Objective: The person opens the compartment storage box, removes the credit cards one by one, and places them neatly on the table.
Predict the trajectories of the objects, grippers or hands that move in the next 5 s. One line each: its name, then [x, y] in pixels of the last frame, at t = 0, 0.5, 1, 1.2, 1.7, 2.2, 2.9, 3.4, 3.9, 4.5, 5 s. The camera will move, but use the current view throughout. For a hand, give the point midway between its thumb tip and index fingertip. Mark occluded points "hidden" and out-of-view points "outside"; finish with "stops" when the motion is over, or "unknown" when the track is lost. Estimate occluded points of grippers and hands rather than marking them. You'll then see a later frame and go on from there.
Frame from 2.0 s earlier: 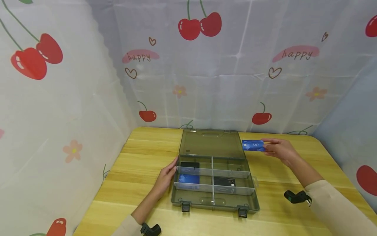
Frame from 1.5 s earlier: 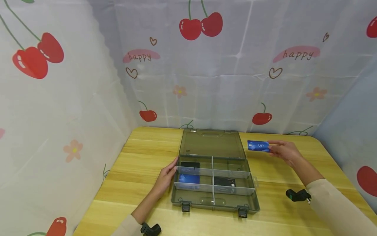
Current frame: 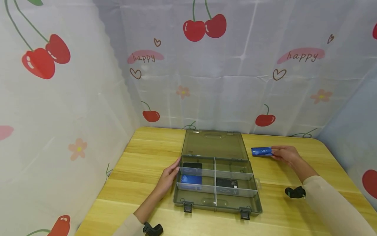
right hand: [274, 149] [273, 151] [276, 152] [276, 152] [275, 147] [267, 146] [256, 161] [247, 171] [242, 175] [239, 178] [238, 176]

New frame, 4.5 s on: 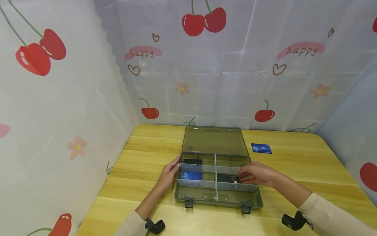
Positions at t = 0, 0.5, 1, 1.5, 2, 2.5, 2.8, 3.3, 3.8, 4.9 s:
black credit card: [227, 180] [227, 180] [227, 180] [228, 179] [227, 177] [227, 178] [227, 177] [227, 176] [232, 171] [246, 151]
right hand: [240, 173] [239, 172] [239, 172] [239, 170] [235, 169] [233, 171] [232, 172] [235, 170] [241, 164] [257, 146]

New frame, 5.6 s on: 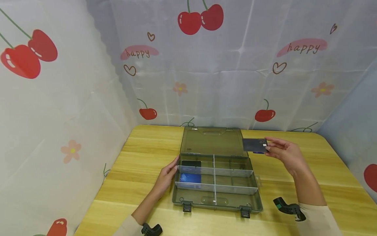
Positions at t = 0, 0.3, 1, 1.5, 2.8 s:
black credit card: [255, 145] [259, 144] [265, 143] [270, 143] [279, 146]
right hand: [267, 143] [271, 142] [278, 141] [284, 142] [291, 147]

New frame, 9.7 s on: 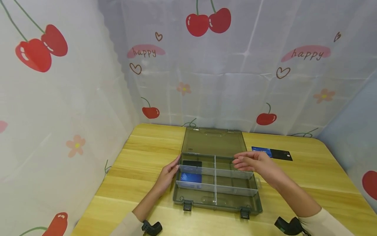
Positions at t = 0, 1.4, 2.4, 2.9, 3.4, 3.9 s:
right hand: [239, 157] [209, 170] [206, 167] [204, 167] [204, 168] [202, 169]

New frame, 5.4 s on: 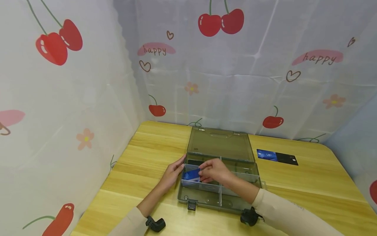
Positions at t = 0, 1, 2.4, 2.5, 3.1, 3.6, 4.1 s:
blue credit card with pale stripe: [192, 177] [197, 171] [216, 164] [218, 164] [232, 158] [239, 156] [250, 153]
right hand: [200, 171] [207, 165] [227, 161] [229, 160] [243, 156] [250, 153] [260, 151]

